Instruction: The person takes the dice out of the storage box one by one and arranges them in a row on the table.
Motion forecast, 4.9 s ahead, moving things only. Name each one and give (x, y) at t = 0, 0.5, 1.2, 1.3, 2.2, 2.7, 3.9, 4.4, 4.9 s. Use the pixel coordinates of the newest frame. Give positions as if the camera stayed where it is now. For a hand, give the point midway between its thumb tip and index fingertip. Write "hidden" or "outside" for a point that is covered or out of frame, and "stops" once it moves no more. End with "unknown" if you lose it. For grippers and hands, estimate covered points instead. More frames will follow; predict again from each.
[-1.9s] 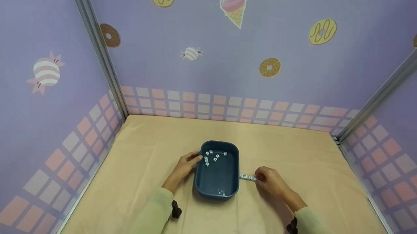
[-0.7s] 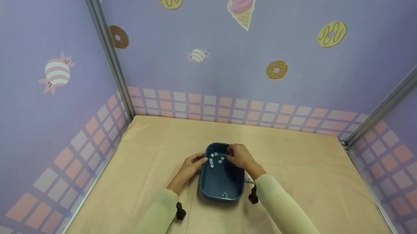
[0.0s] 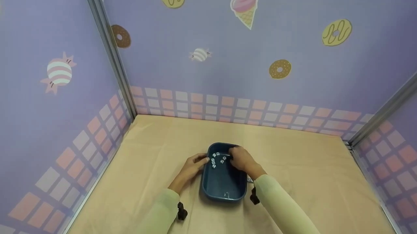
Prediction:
small white die: hidden hidden (237, 156) (244, 155) (266, 183) (266, 184) hidden hidden hidden
right hand: (229, 156) (230, 158) (234, 153) (241, 153) (265, 180) (264, 181) (225, 150) (222, 153) (222, 154)

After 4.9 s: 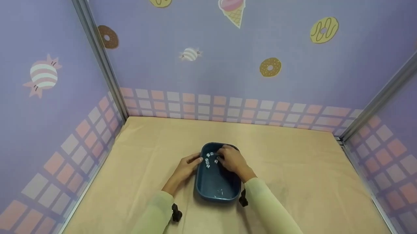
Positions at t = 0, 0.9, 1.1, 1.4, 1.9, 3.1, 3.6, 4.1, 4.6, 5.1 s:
small white die: (218, 157) (219, 155) (220, 154) (220, 153) (231, 143) (263, 182) stops
right hand: (215, 154) (218, 156) (218, 156) (218, 151) (228, 141) (260, 180) (260, 180) (251, 166) (217, 158) (213, 156)

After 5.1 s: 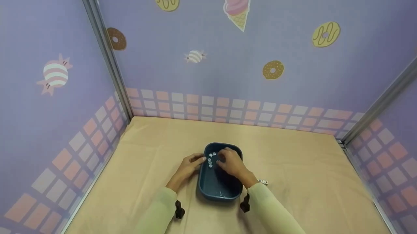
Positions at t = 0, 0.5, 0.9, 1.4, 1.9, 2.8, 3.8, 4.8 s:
small white die: (218, 162) (218, 162) (218, 163) (246, 161) (268, 176) (269, 182) stops
right hand: (215, 156) (216, 161) (216, 161) (244, 159) (264, 174) (266, 181) (223, 158) (208, 164)

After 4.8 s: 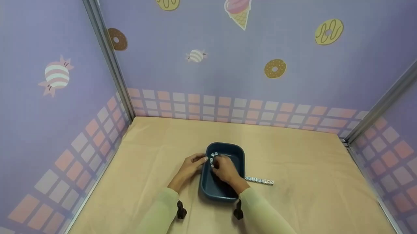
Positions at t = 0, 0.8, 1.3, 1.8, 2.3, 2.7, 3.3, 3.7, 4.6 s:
small white die: (212, 166) (242, 166) (273, 176) (275, 183) stops
right hand: (211, 164) (240, 164) (269, 174) (273, 181) (272, 182) (256, 172) (218, 156) (210, 157) (209, 162)

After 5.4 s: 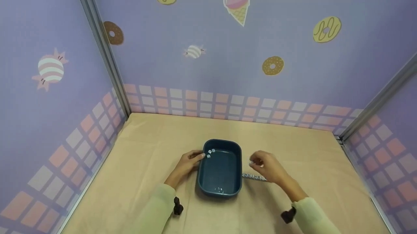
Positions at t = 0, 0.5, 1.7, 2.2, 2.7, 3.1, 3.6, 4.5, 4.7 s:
small white die: (251, 162) (277, 177) (273, 180) stops
small white die: (208, 156) (208, 156) (208, 156) (208, 156) (208, 156) (209, 155) (209, 156) (210, 160) (225, 157)
right hand: (247, 160) (274, 175) (271, 173) (234, 155) (210, 149) (207, 152) (206, 154) (209, 158) (223, 156)

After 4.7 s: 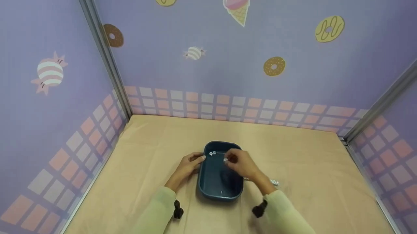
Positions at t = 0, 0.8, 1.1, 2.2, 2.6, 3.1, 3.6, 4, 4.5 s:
small white die: (225, 160) (283, 178) (281, 183) stops
right hand: (224, 158) (280, 176) (278, 180) (276, 181) (276, 182) (273, 169) (232, 150) (214, 144) (213, 149)

